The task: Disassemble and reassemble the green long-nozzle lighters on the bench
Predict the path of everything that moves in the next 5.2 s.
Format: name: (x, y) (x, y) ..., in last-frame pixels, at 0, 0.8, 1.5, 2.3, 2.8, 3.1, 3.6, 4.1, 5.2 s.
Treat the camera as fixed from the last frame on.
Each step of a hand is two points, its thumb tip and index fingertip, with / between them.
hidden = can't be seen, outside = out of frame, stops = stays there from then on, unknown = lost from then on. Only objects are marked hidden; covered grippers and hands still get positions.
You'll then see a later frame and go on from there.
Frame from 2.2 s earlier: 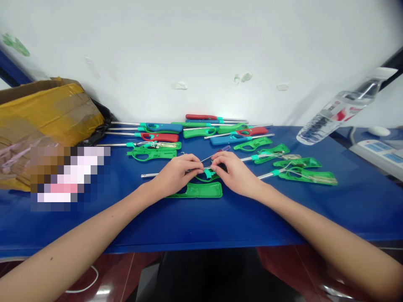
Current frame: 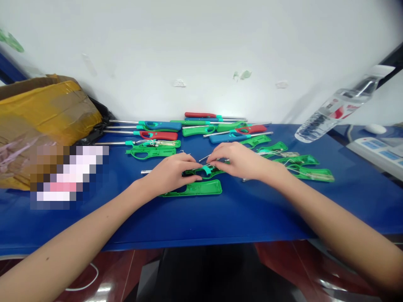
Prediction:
left hand: (201, 178)/(204, 170) (206, 174)/(206, 169) (205, 176)/(207, 170) (203, 181)/(207, 170) (193, 178)/(197, 171) (196, 179)/(197, 171) (200, 180)/(199, 173) (200, 179)/(199, 172) (206, 170)/(206, 173)
right hand: (215, 165)/(208, 170) (217, 170)/(214, 171) (220, 171)/(213, 170) (220, 177)/(217, 179) (216, 175)/(213, 174) (204, 176)/(199, 171) (205, 169)/(203, 173) (206, 166)/(202, 170) (221, 173)/(219, 173)

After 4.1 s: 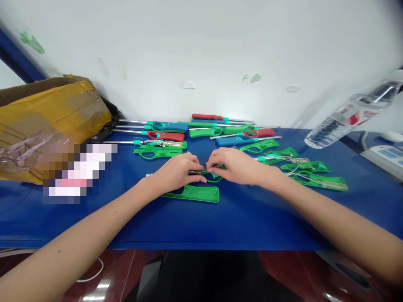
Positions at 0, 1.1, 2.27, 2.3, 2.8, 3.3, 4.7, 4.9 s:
left hand: (206, 181)/(205, 174) (212, 173)/(213, 175) (208, 183)/(206, 174) stops
right hand: (213, 168)/(209, 172) (228, 176)/(225, 176) (213, 177)/(209, 176) (213, 177)/(209, 175) (214, 177)/(209, 174) (214, 176)/(208, 174) (216, 178)/(209, 178) (216, 177)/(211, 177)

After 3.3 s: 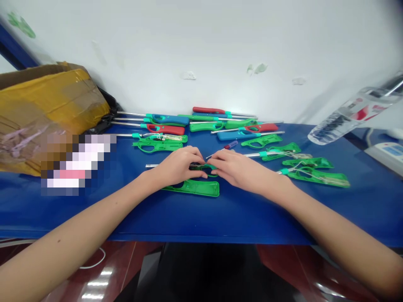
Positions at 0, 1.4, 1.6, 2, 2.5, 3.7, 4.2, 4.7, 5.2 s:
opened green long-nozzle lighter with teal trigger: (203, 168) (203, 168) (203, 168) (203, 167) (209, 167) (213, 169) (212, 169) (205, 165) (206, 168)
left hand: (207, 177)/(206, 168) (208, 177)/(205, 167) (208, 177)/(205, 168) (207, 176)/(206, 167) (213, 172)/(215, 162) (216, 169)/(214, 172) (216, 171)/(217, 172) (204, 170)/(206, 162) (203, 168)/(208, 166)
right hand: (214, 171)/(208, 169) (216, 172)/(209, 172) (216, 172)/(211, 172) (216, 172)/(209, 169) (229, 169)/(225, 168) (226, 167)/(222, 172) (225, 167)/(223, 171) (220, 168)/(212, 161) (213, 169)/(209, 170)

